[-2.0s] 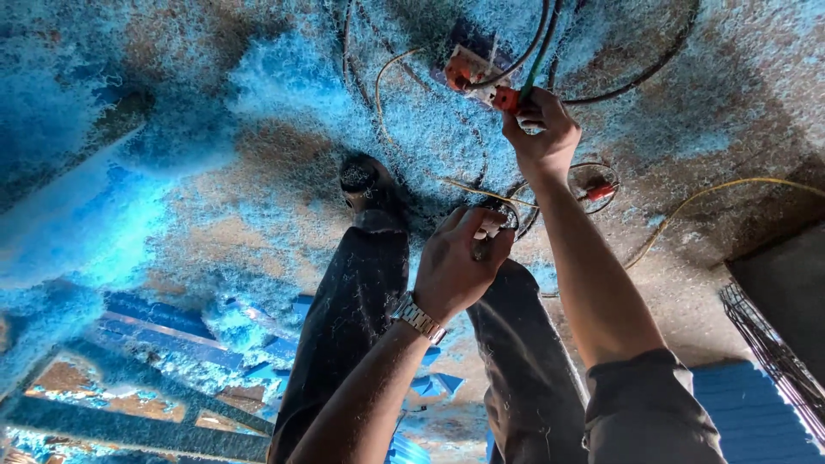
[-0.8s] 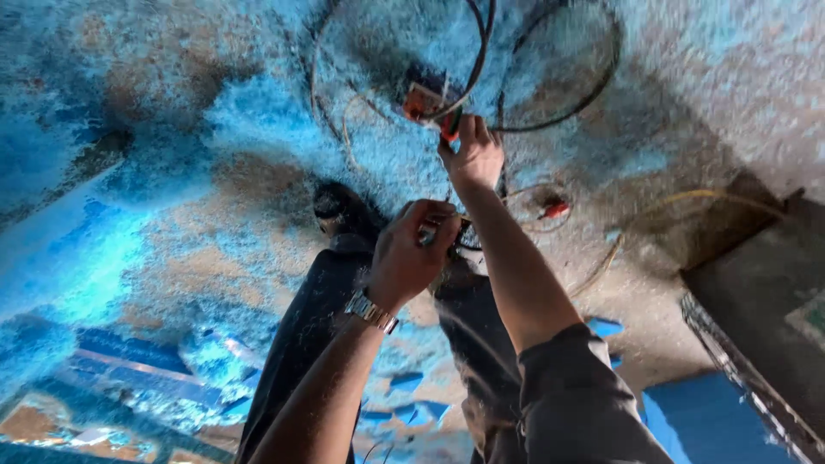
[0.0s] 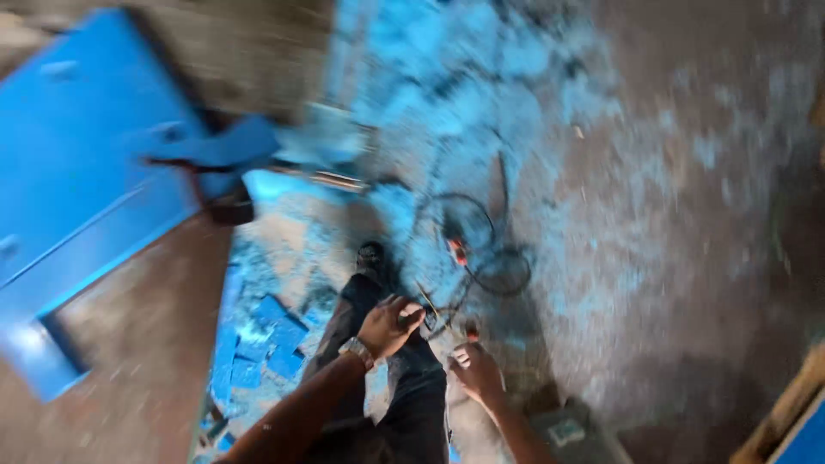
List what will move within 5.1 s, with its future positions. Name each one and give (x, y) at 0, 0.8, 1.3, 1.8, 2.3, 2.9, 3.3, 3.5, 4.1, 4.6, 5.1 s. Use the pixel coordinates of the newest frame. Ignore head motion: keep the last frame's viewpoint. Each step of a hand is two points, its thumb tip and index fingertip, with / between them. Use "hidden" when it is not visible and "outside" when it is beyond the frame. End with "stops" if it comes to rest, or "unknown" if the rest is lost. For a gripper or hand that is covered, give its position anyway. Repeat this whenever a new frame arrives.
blue plastic plate with four holes: (77, 155) outside outside outside outside outside outside outside outside outside outside
sliding metal saw table with clamped blue guide: (122, 348) (122, 348) outside outside outside outside outside outside outside outside outside
left hand: (421, 318)/(425, 312) outside outside outside outside outside outside outside outside outside outside
right hand: (450, 360)/(457, 353) outside outside (1, 146)/outside (10, 138)/outside (22, 130)/outside (16, 139)/outside (2, 145)/outside (3, 144)/outside (15, 141)/outside (16, 136)/outside

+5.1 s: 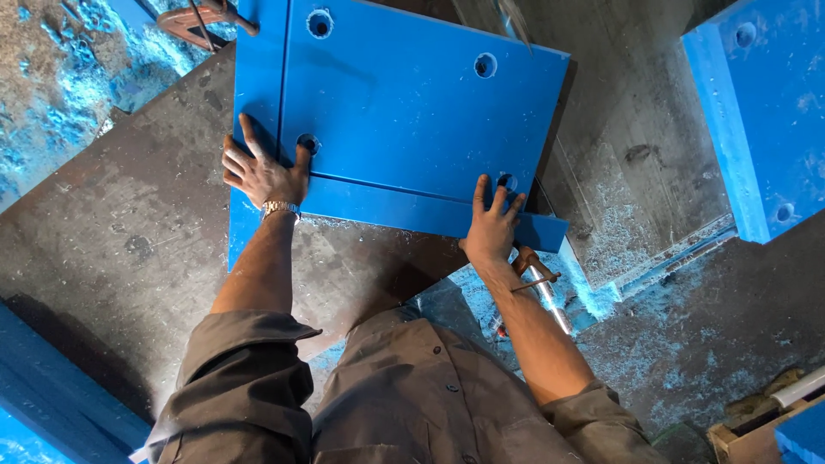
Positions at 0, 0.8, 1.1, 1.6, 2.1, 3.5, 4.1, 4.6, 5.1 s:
red plug with green cable: hidden hidden hidden hidden hidden (546, 388) (534, 378) (518, 385) (510, 362)
blue plastic plate with four holes: (415, 103) (424, 103) (427, 111) (426, 141) (482, 280) stops
sliding metal saw table with clamped blue guide: (193, 258) (187, 253) (184, 252) (175, 250) (223, 268) hidden hidden hidden hidden
left hand: (305, 147)/(235, 115) (306, 146)/(236, 114) (304, 145)/(235, 114) (293, 140)/(237, 116) (424, 289)/(421, 256) (535, 382)/(540, 375) (547, 374)/(551, 376) (539, 380)/(549, 376) (486, 398)/(482, 390)
right hand: (467, 238)/(485, 175) (471, 231)/(486, 174) (471, 229)/(486, 174) (469, 219)/(480, 172) (442, 291)/(453, 268) (528, 400)/(531, 403) (535, 383)/(544, 388) (527, 394)/(532, 397) (473, 403)/(467, 404)

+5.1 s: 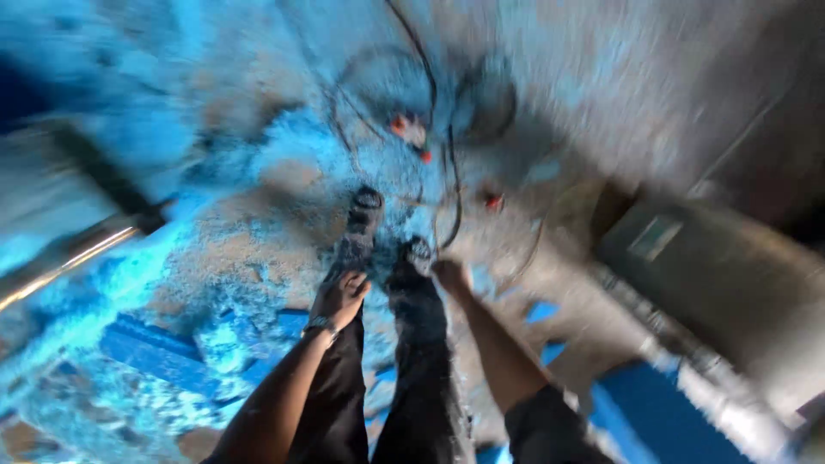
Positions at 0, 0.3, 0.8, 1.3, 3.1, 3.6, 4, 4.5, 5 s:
left hand: (370, 287)/(363, 285) (297, 353)/(299, 338) outside outside outside outside outside outside outside
right hand: (435, 264)/(438, 269) (448, 345)/(454, 334) outside/(208, 438) outside outside unknown

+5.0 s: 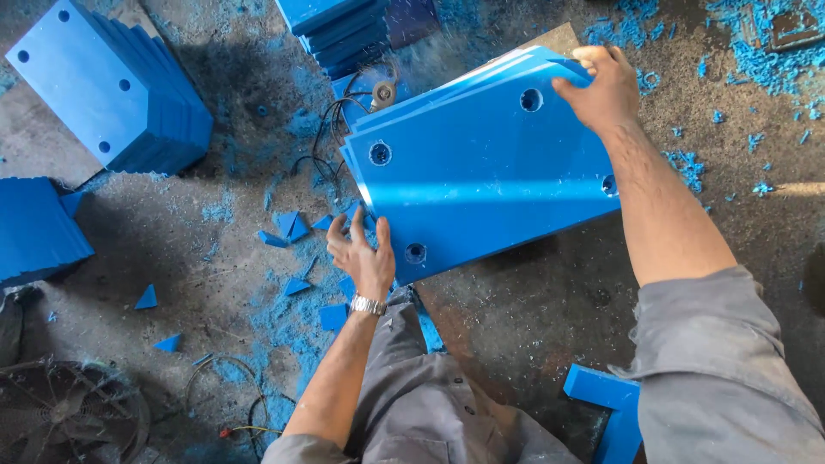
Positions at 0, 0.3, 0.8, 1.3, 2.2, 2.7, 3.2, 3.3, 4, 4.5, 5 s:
sliding metal saw table with clamped blue guide: (528, 322) (528, 322) (528, 322) (528, 322) (528, 322) (528, 322) (550, 320) (550, 321) (549, 333) (556, 324) (572, 327)
left hand: (387, 222)/(356, 211) (393, 228)/(369, 225) (402, 218)/(375, 211) (521, 332)/(525, 315) outside outside outside outside outside outside outside
right hand: (559, 89)/(580, 61) (602, 135)/(636, 141) (602, 120)/(646, 112) (514, 401)/(526, 387) outside outside outside outside outside outside outside

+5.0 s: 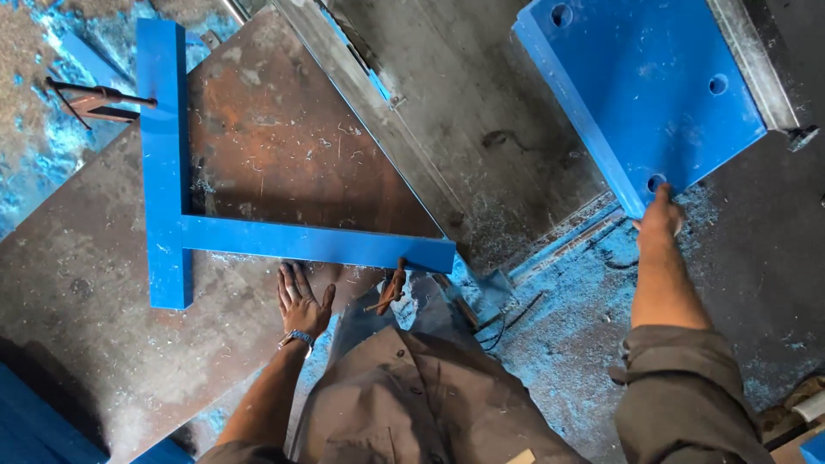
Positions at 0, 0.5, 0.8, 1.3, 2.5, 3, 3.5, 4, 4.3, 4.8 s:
blue plastic plate with four holes: (644, 84) (607, 77) (588, 108) (515, 212) (375, 130) (354, 130) (348, 143) (350, 141) (352, 142) (339, 143)
sliding metal saw table with clamped blue guide: (142, 316) (167, 306) stops
left hand: (332, 286)/(293, 264) (304, 266)/(299, 261) (398, 185)/(394, 185) (404, 165)/(397, 162) (238, 209)/(233, 207) (233, 212)/(204, 173) (215, 223)/(197, 197) (214, 216)/(203, 201) (212, 206)/(203, 198) (201, 198)/(128, 173)
right hand: (665, 184)/(665, 202) (601, 172)/(605, 179) (581, 221)/(581, 214) (577, 309)/(580, 291) (413, 204)/(423, 188) (409, 209)/(422, 193) (411, 214)/(425, 204) (409, 211)/(420, 213) (413, 213)/(443, 211) (403, 218)/(423, 228)

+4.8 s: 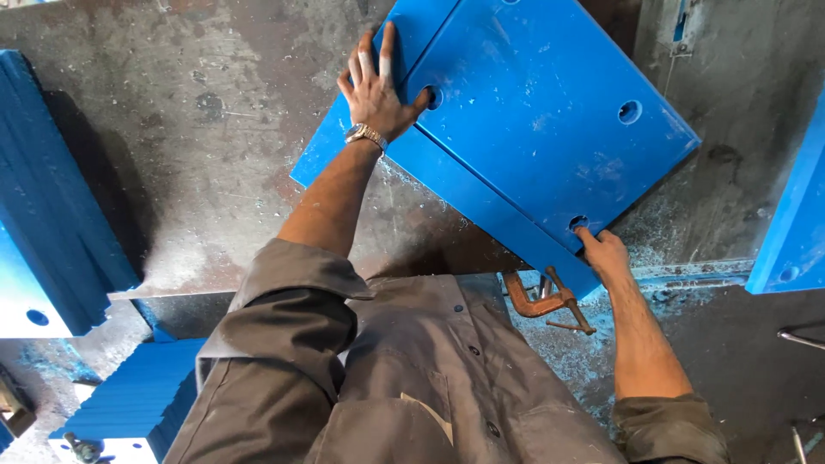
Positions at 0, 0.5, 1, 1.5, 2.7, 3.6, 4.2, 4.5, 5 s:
red plug with green cable: hidden hidden hidden hidden hidden (477, 393) (458, 379) (469, 395) (473, 392)
left hand: (423, 98)/(385, 26) (424, 96)/(394, 28) (428, 91)/(397, 25) (429, 92)/(398, 21) (428, 80)/(397, 11) (455, 439)/(454, 431) (462, 410)/(464, 403) stops
right hand: (577, 231)/(583, 249) (576, 231)/(583, 253) (579, 229)/(588, 247) (495, 245)/(554, 203) (526, 238)/(571, 200) (442, 414)/(441, 415) (449, 368)/(452, 373) (460, 385)/(463, 389) (463, 384)/(467, 388)

